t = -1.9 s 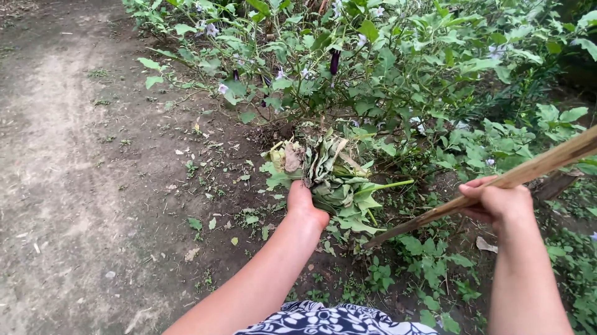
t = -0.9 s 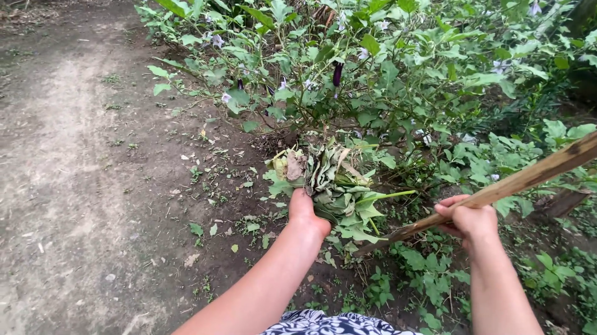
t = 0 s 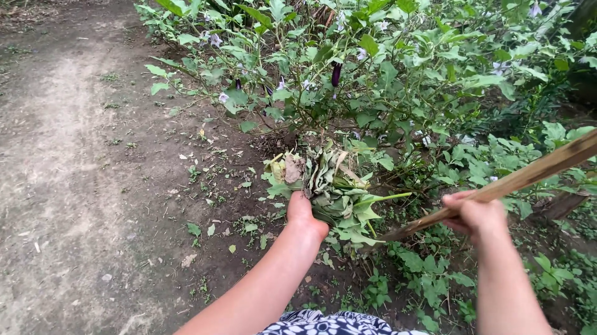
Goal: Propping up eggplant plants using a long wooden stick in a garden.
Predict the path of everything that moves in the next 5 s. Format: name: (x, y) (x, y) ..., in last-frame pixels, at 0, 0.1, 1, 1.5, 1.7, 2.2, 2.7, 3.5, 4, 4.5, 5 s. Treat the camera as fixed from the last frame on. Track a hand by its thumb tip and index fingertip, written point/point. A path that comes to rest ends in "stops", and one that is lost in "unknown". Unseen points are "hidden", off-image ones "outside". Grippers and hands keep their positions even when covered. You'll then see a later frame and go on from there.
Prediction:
right hand: (447, 198)/(450, 199) (438, 204)/(442, 206) (451, 189)/(455, 191) (477, 187)/(483, 190) (481, 180)/(487, 182) (483, 177)/(487, 178) (459, 192)/(464, 193) (453, 201)/(456, 199) (449, 199)/(452, 196) (448, 196)/(451, 194) (466, 189)/(469, 187)

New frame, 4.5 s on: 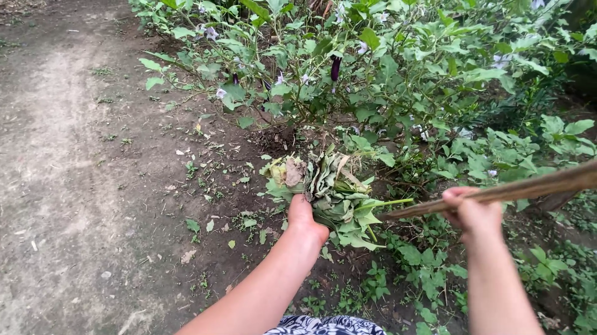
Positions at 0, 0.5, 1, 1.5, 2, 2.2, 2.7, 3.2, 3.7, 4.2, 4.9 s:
long wooden stick: (491, 195) (498, 185) (499, 184) (493, 188) (486, 206) (492, 188) (491, 187) (480, 189) (487, 201) (487, 189) (478, 198)
left hand: (311, 185)/(326, 180) (311, 186)/(326, 179) (309, 186)/(325, 180) (307, 184)/(322, 176) (307, 181)/(320, 174) (307, 182)/(322, 173) (308, 184)/(322, 175) (299, 192)/(315, 183) (309, 192)/(326, 184) (306, 189)/(322, 181) (306, 186)/(323, 177)
right hand: (452, 191)/(455, 188) (471, 184)/(474, 181) (486, 176)/(490, 173) (496, 170)/(503, 167) (449, 194)/(451, 195) (480, 178)/(484, 178) (472, 180)/(477, 179) (459, 185)/(462, 185) (433, 208)/(435, 207) (446, 193)/(451, 192) (428, 209)/(430, 209)

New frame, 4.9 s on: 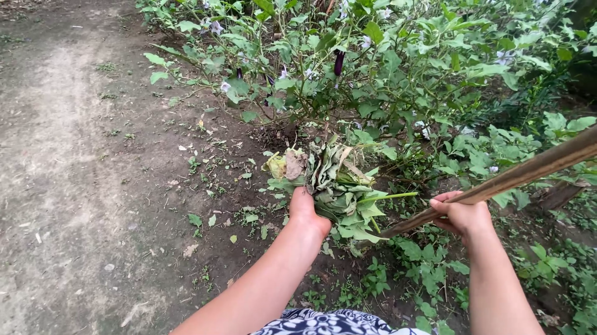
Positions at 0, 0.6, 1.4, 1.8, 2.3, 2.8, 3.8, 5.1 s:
bunch of wilted leaves: (328, 187) (328, 188) (323, 189) (328, 187) (331, 185) (326, 190) (333, 186) (352, 186)
long wooden stick: (485, 191) (485, 182) (478, 174) (472, 165) (471, 164) (469, 163) (469, 146) (491, 174)
left hand: (312, 179)/(328, 170) (312, 180)/(328, 173) (307, 179)/(322, 174) (311, 177)/(326, 170) (316, 176)/(331, 169) (306, 184)/(322, 175) (318, 178)/(332, 169) (334, 175)/(353, 172)
right hand: (434, 202)/(436, 201) (433, 195)/(437, 197) (419, 188)/(423, 190) (414, 181)/(419, 183) (407, 184)/(409, 188) (427, 175)/(431, 176) (418, 160)/(423, 169) (420, 193)/(424, 198)

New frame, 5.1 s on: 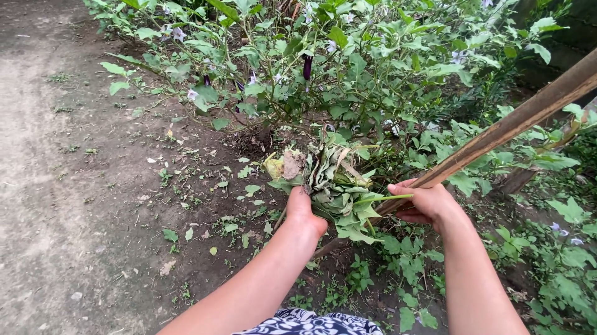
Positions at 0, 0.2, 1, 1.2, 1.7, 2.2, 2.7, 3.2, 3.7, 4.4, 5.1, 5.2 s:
bunch of wilted leaves: (326, 188) (322, 189) (290, 194) (287, 192) (290, 189) (292, 190) (291, 191) (309, 190) (350, 194) (356, 195) stops
long wooden stick: (451, 166) (447, 166) (436, 165) (432, 164) (429, 158) (427, 154) (425, 154) (436, 161) (483, 189) (492, 198) stops
left hand: (307, 178)/(325, 174) (304, 181)/(321, 175) (274, 187)/(289, 179) (270, 186)/(285, 179) (270, 184)/(286, 173) (274, 185)/(289, 174) (270, 186)/(287, 176) (293, 180)/(309, 173) (336, 180)/(354, 177) (343, 181)/(360, 179) stops
right hand: (390, 189)/(394, 193) (387, 190)/(390, 194) (404, 177)/(405, 172) (395, 183)/(395, 177) (392, 179)/(392, 175) (389, 179)/(389, 174) (387, 181)/(387, 175) (376, 198)/(377, 193) (393, 216)/(390, 209) (397, 221)/(391, 211) stops

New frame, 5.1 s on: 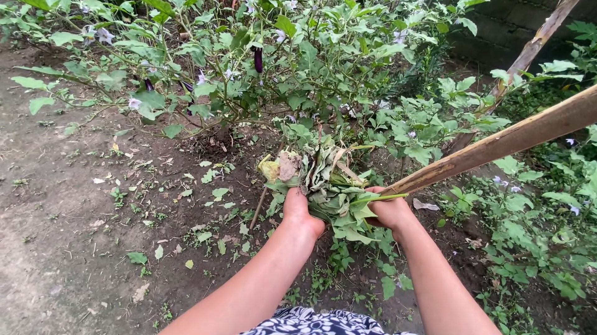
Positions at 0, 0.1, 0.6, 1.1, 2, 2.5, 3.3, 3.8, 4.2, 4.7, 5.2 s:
bunch of wilted leaves: (323, 188) (322, 188) (320, 189) (318, 193) (314, 193) (309, 191) (295, 199) (301, 205) (320, 199) (343, 199) (339, 193)
long wooden stick: (446, 167) (446, 167) (441, 158) (438, 157) (434, 159) (428, 159) (411, 166) (426, 180) (442, 170) (462, 168) (460, 167)
left hand: (306, 176)/(323, 172) (306, 176)/(323, 172) (303, 178)/(320, 173) (302, 181)/(319, 176) (298, 182)/(315, 176) (290, 182)/(308, 178) (277, 188)/(294, 184) (285, 194)/(302, 189) (305, 189)/(323, 183) (327, 192)/(343, 184) (321, 183)/(339, 178)
right hand: (368, 206)/(359, 197) (367, 206)/(359, 197) (364, 198)/(358, 193) (364, 196)/(359, 191) (360, 200)/(356, 196) (353, 192)/(353, 192) (339, 197)/(343, 197) (348, 211)/(345, 207) (362, 205)/(357, 205) (378, 203)/(373, 197) (376, 202)/(372, 200)

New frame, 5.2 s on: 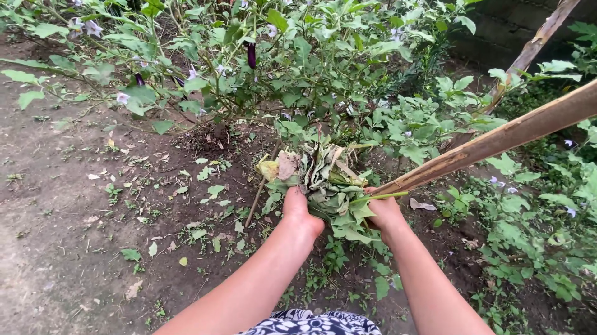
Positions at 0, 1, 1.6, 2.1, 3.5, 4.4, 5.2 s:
bunch of wilted leaves: (323, 188) (263, 183) (263, 184) (262, 184) (261, 181) stops
long wooden stick: (444, 164) (387, 171) (387, 179) (388, 176) (384, 172) (370, 152) (358, 136)
left hand: (304, 178)/(323, 172) (247, 167)/(268, 167) (247, 171)/(266, 169) (248, 170)/(266, 168) (246, 167)/(266, 167) (240, 170)/(261, 168) (242, 166)/(262, 163)
right hand: (361, 197)/(357, 195) (306, 197)/(305, 194) (303, 199)/(303, 198) (305, 199)/(304, 198) (305, 194)/(305, 193) (301, 177)/(304, 179) (296, 160)/(305, 166)

